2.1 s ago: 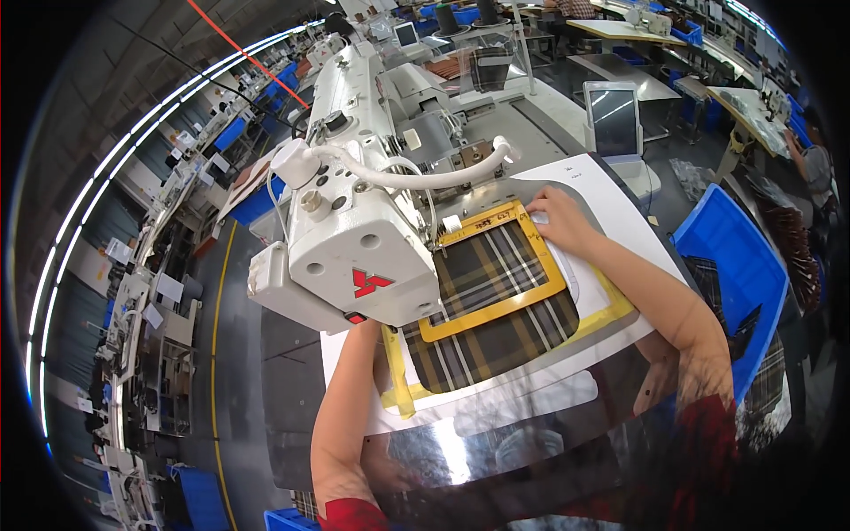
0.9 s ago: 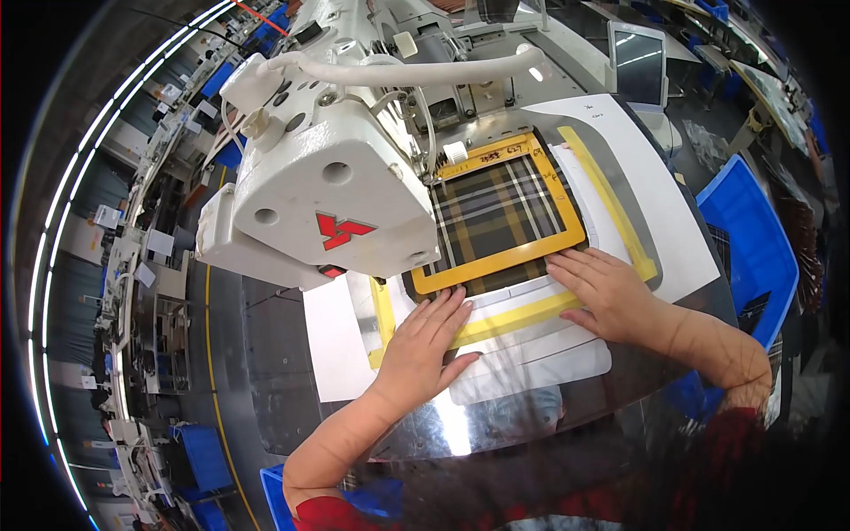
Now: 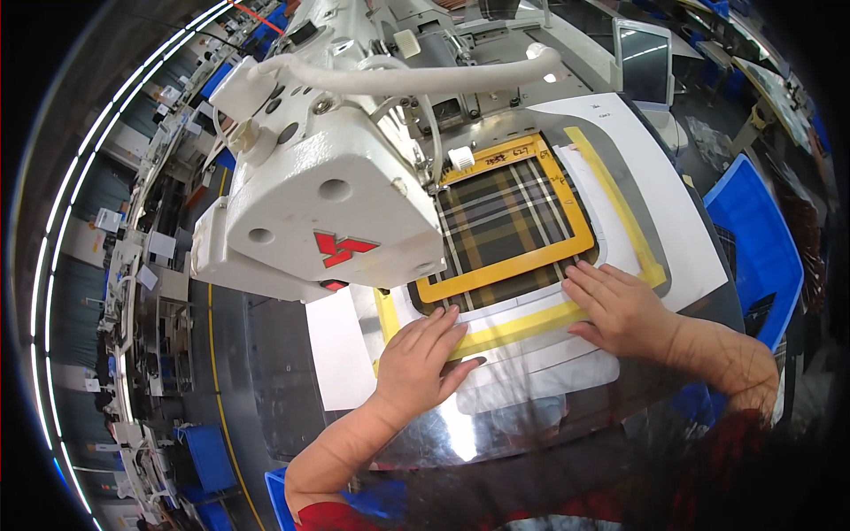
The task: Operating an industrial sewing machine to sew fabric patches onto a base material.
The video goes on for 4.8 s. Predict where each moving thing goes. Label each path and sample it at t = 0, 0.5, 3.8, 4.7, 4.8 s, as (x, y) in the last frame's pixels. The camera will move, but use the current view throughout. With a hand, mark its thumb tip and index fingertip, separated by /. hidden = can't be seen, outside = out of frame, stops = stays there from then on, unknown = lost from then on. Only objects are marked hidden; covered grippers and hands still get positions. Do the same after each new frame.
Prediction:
left hand: (472, 362)/(461, 324) (466, 380)/(483, 348) (429, 256)/(433, 238) (432, 238)/(436, 211) (431, 238)/(433, 211)
right hand: (571, 327)/(572, 282) (720, 196)/(715, 184) (475, 292)/(458, 276) (489, 279)/(473, 264) (490, 276)/(475, 263)

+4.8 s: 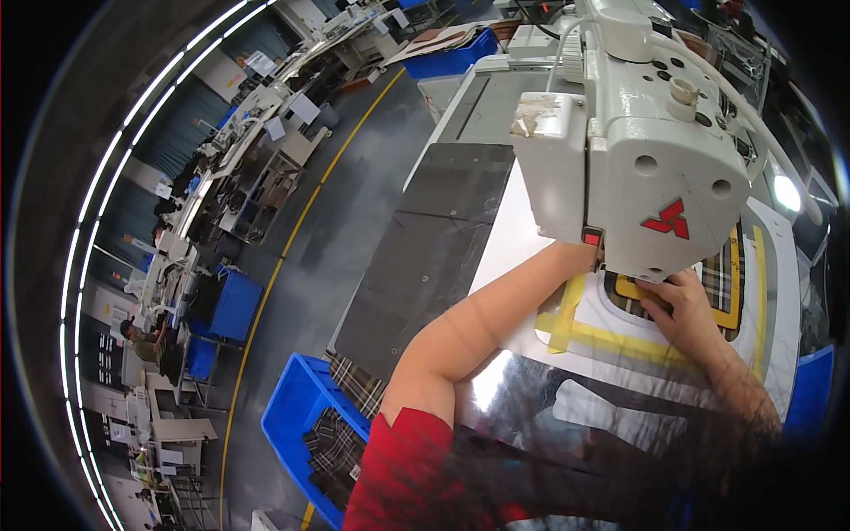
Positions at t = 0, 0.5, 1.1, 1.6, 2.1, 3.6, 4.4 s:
plaid fabric base panel: (691, 269) (691, 269) (671, 274) (679, 275) (677, 269) (682, 271) (688, 269)
plaid patch with white label: (704, 268) (695, 263) (670, 269) stops
right hand: (649, 305)/(645, 286) (649, 302)/(644, 281) (659, 264)/(656, 243) (649, 265)/(646, 241) (712, 283)/(716, 257) (709, 282)/(713, 257) (709, 289)/(712, 262)

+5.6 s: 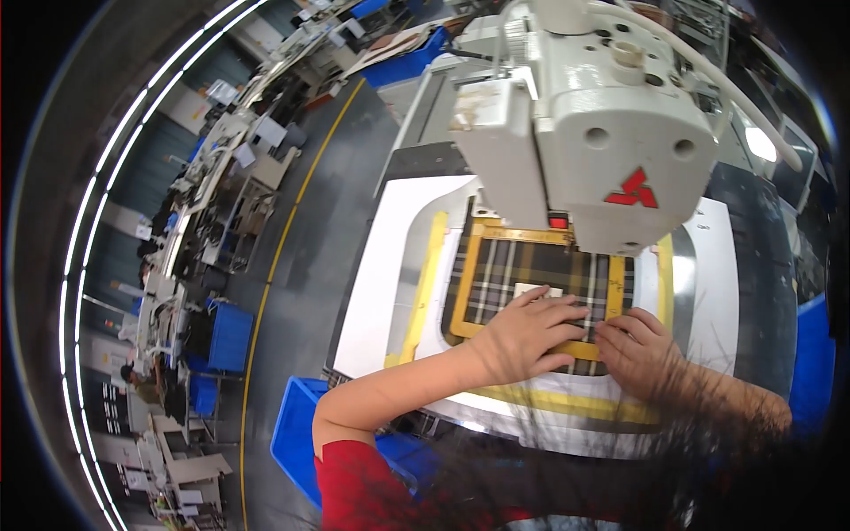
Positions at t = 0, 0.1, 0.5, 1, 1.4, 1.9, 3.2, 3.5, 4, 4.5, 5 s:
plaid fabric base panel: (538, 285) (530, 283) (521, 286) (521, 293) (526, 311) (527, 310) (584, 327) (610, 361) (347, 374) (337, 489) hidden
plaid patch with white label: (542, 283) (534, 282) (527, 280) (524, 286) (518, 302) (525, 308) (591, 315) (610, 358) (348, 373) (337, 484) hidden
white backing strip: hidden hidden hidden (559, 490) (559, 490) (559, 490) (559, 490) (559, 490) (559, 490) (486, 464) (578, 459)
left hand: (566, 360)/(579, 330) (566, 362)/(575, 334) (567, 362)/(576, 334) (573, 359)/(577, 329) (557, 366)/(566, 332) (557, 454)/(590, 403) (526, 412)/(534, 408) (561, 419)/(582, 406) (339, 391)/(342, 373) (292, 432)/(288, 428) (547, 451)/(554, 431)
right hand: (608, 360)/(600, 342) (608, 359)/(600, 340) (611, 351)/(602, 334) (614, 344)/(608, 331) (617, 339)/(616, 329) (610, 342)/(614, 334) (695, 345)/(695, 343) (704, 377)/(711, 376) (609, 454)/(618, 442) (568, 469)/(556, 460) (637, 469)/(630, 456)

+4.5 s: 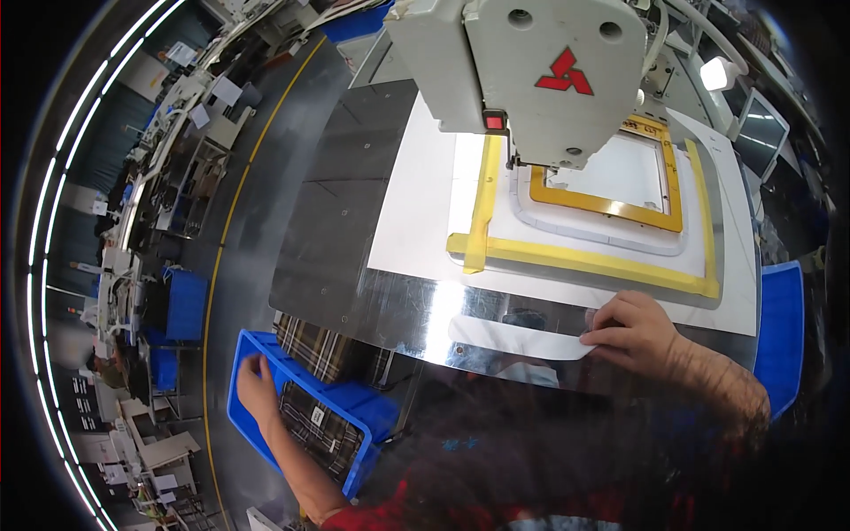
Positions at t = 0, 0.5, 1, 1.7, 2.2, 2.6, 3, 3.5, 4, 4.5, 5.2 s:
white backing strip: (521, 340) (625, 314) (574, 267) (557, 196) (575, 180) (616, 194) stops
white backing strip: hidden (607, 315) (607, 315) (607, 315) (607, 315) (607, 315) (607, 315) (607, 315) (607, 315) (580, 318) (547, 321)
plaid fabric base panel: (319, 348) hidden hidden hidden hidden hidden hidden hidden hidden (328, 334) (292, 310)
left hand: (266, 358)/(262, 355) (582, 322)/(581, 307) (561, 273)/(534, 269) (509, 185)/(497, 182) (562, 252)/(572, 201) (558, 257)/(568, 202) (559, 253)/(568, 200) (572, 274)/(587, 245) (506, 254)/(512, 239) (357, 327)/(348, 315) (262, 290)/(266, 276)
right hand: (599, 352)/(589, 337) (671, 342)/(667, 320) (581, 270)/(583, 263) (586, 210)/(598, 210) (577, 204)/(598, 199) (646, 209)/(667, 218) (645, 206)/(666, 212) (656, 206)/(665, 212) (633, 240)/(629, 207) (588, 306)/(584, 280) (577, 363)/(549, 328)

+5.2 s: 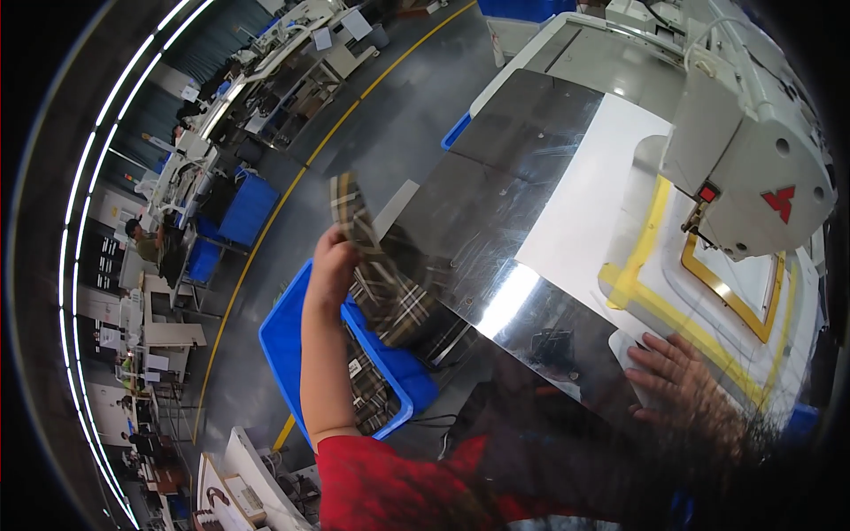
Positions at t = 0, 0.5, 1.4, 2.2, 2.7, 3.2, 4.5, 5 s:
white backing strip: (635, 369) (641, 405) stops
plaid fabric base panel: (385, 272) (514, 266) (676, 289) (704, 269) (722, 268) (728, 268) (718, 257) (718, 257)
left hand: (356, 239)/(365, 227) (556, 216)/(555, 189) (628, 188)/(636, 168) (649, 170)/(659, 159) (617, 204)/(620, 199) (629, 326)/(657, 291) (609, 286)/(620, 260) (607, 274)/(619, 257)
right hand: (637, 415)/(630, 376) (642, 361)/(636, 321) (716, 358)/(720, 334) (771, 246)/(773, 245) (770, 310)/(774, 305) (711, 372)/(727, 352) (723, 479)/(729, 479) (780, 465)/(779, 465)

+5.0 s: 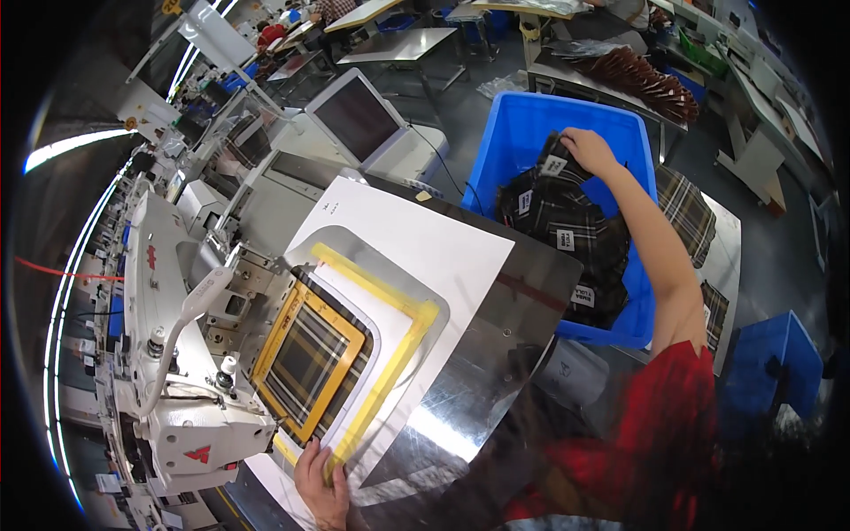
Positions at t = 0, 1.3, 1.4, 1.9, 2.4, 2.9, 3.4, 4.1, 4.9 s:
plaid patch with white label: (555, 170) (421, 358) (385, 402) (354, 357) (312, 353) (306, 361) (319, 347) stops
plaid patch with white label: (560, 179) (424, 237) (440, 226) hidden hidden hidden hidden hidden hidden
left hand: (335, 464)/(323, 451) (388, 384)/(385, 369) (371, 398)/(368, 390) (348, 416)/(360, 400) (282, 428)/(278, 418) (292, 402)/(286, 384) (305, 405)/(294, 389) (308, 406)/(294, 386) (301, 408)/(294, 386)
right hand: (561, 139)/(562, 137) (459, 285)/(444, 280) (472, 266)/(462, 261) (385, 330)/(383, 322) (312, 336)/(314, 332) (309, 343)/(280, 328) (332, 411)/(316, 406) (333, 419)/(314, 415) (338, 416)/(318, 414)

